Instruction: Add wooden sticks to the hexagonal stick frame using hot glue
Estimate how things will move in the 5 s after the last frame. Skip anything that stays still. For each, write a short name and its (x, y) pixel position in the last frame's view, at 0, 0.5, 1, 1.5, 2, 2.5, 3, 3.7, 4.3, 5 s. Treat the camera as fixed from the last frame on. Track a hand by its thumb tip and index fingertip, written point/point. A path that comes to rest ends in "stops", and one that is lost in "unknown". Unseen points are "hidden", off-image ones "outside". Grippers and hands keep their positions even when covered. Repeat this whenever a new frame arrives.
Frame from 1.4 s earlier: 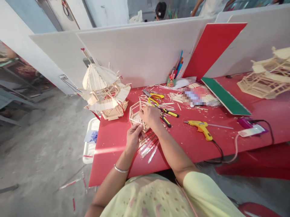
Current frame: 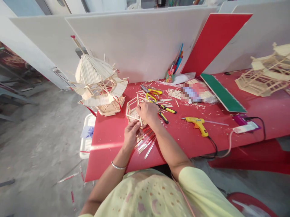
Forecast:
yellow hot glue gun: (198, 123) (198, 123) (198, 123) (198, 123) (198, 123) (199, 110) (169, 99) (151, 90) stops
thin wooden stick: (139, 110) (139, 109) (140, 109) (141, 108) (142, 107) (140, 106) (138, 106) (126, 99) (127, 100) (129, 102)
left hand: (141, 123)/(141, 122) (136, 123)/(137, 123) (134, 105)/(143, 104) (137, 106)/(142, 107) (139, 107)/(141, 110) (138, 107)/(142, 109) (138, 107)/(141, 108) (129, 99)/(131, 96) (130, 100)/(132, 97) (132, 101)/(135, 98)
right hand: (139, 105)/(141, 108) (139, 105)/(140, 108) (140, 105)/(141, 108) (144, 107)/(143, 105) (200, 129)/(204, 127) (193, 120)/(195, 117) (160, 107)/(168, 104) (153, 97)/(156, 90) stops

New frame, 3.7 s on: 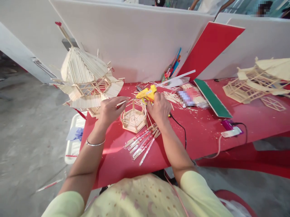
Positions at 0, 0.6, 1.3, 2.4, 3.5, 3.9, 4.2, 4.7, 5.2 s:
yellow hot glue gun: (149, 93) (147, 93) (148, 94) (154, 120) (155, 120) (173, 124) (183, 128) (184, 131) (184, 131)
thin wooden stick: (122, 103) (123, 104) (126, 106) (134, 112) stops
left hand: (126, 103)/(129, 100) (126, 104)/(129, 101) (129, 105)/(132, 102) (132, 110)/(136, 111) (133, 111)/(135, 114) stops
right hand: (150, 101)/(154, 94) (150, 100)/(152, 93) (150, 101)/(153, 94) (156, 126)/(159, 120) (157, 127)/(159, 123) (169, 129)/(174, 130) (179, 131)/(185, 134) (141, 132)/(139, 140) (135, 130)/(132, 136)

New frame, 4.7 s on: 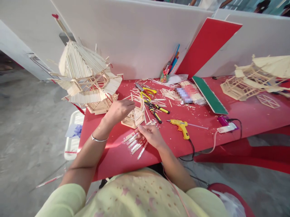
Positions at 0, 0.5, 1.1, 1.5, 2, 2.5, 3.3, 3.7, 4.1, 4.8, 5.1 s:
left hand: (132, 107)/(134, 111) (131, 107)/(133, 111) (128, 107)/(134, 110) (128, 107)/(134, 110) (128, 106)/(134, 108) (123, 104)/(131, 102) (117, 119)/(115, 115) (123, 122)/(122, 115) (124, 122)/(124, 117) (127, 122)/(128, 123) (127, 122)/(129, 125)
right hand: (139, 125)/(137, 134) (134, 124)/(130, 130) (130, 125)/(128, 131) (130, 125)/(128, 131) (130, 125)/(128, 132) (133, 132)/(133, 135) (142, 107)/(143, 106) (131, 104)/(136, 104) (131, 105)/(135, 105) (132, 104)/(134, 107) (133, 105)/(134, 108)

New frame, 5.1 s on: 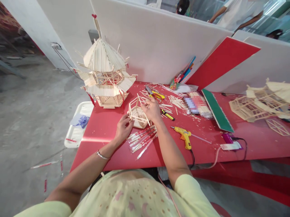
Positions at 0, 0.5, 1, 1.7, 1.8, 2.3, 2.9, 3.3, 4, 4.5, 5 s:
thin wooden stick: hidden hidden hidden hidden hidden hidden hidden hidden (156, 119) (168, 116) (157, 142)
left hand: (134, 121)/(134, 123) (134, 121)/(135, 123) (133, 120)/(135, 123) (133, 121)/(134, 125) (133, 121)/(134, 125) (133, 121)/(134, 124) (134, 121)/(134, 123) (136, 124)/(137, 125) (137, 128)/(137, 127) (141, 131)/(143, 129) (138, 125)/(139, 124)
right hand: (142, 105)/(143, 108) (142, 105)/(144, 109) (142, 105)/(144, 109) (143, 105)/(144, 109) (142, 105)/(144, 108) (142, 105)/(144, 109) (145, 102)/(146, 105) (162, 120)/(160, 119) (156, 122)/(155, 120) (171, 129)/(168, 126) (157, 142)/(156, 147)

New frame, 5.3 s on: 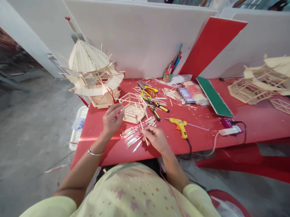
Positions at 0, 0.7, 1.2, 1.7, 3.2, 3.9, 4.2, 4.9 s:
thin wooden stick: (144, 133) (162, 121) (154, 132) (146, 136) (126, 101) (127, 102) (128, 102) (134, 117)
left hand: (123, 112)/(125, 109) (139, 125)/(140, 126) (130, 114)/(128, 114) (130, 111)/(130, 113) (123, 108)/(124, 107) (124, 109)/(125, 108) (125, 109)/(125, 109) (130, 118)/(135, 116)
right hand: (142, 129)/(143, 135) (146, 123)/(149, 123) (159, 140)/(153, 131) (143, 131)/(141, 138) (133, 101)/(135, 104) (132, 102)/(136, 105) (132, 102)/(136, 105) (135, 117)/(139, 119)

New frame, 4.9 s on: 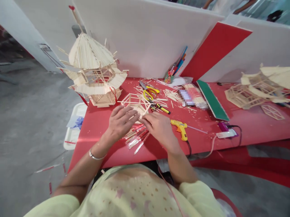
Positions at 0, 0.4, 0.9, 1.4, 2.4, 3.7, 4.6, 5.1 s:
thin wooden stick: (139, 119) (152, 125) (154, 122) (152, 124) (150, 121) (138, 102) (142, 109) (139, 107)
left hand: (134, 120)/(140, 118) (143, 130)/(146, 130) (152, 131)/(150, 131) (150, 132)/(148, 131) (136, 107)/(139, 111) (125, 101)/(122, 105) unknown
right hand: (140, 119)/(143, 121) (175, 126)/(174, 121) (176, 129)/(174, 126) (153, 128)/(150, 127) (154, 127)/(151, 125) (148, 117)/(146, 113) (157, 117)/(155, 113) (153, 115)/(150, 111)

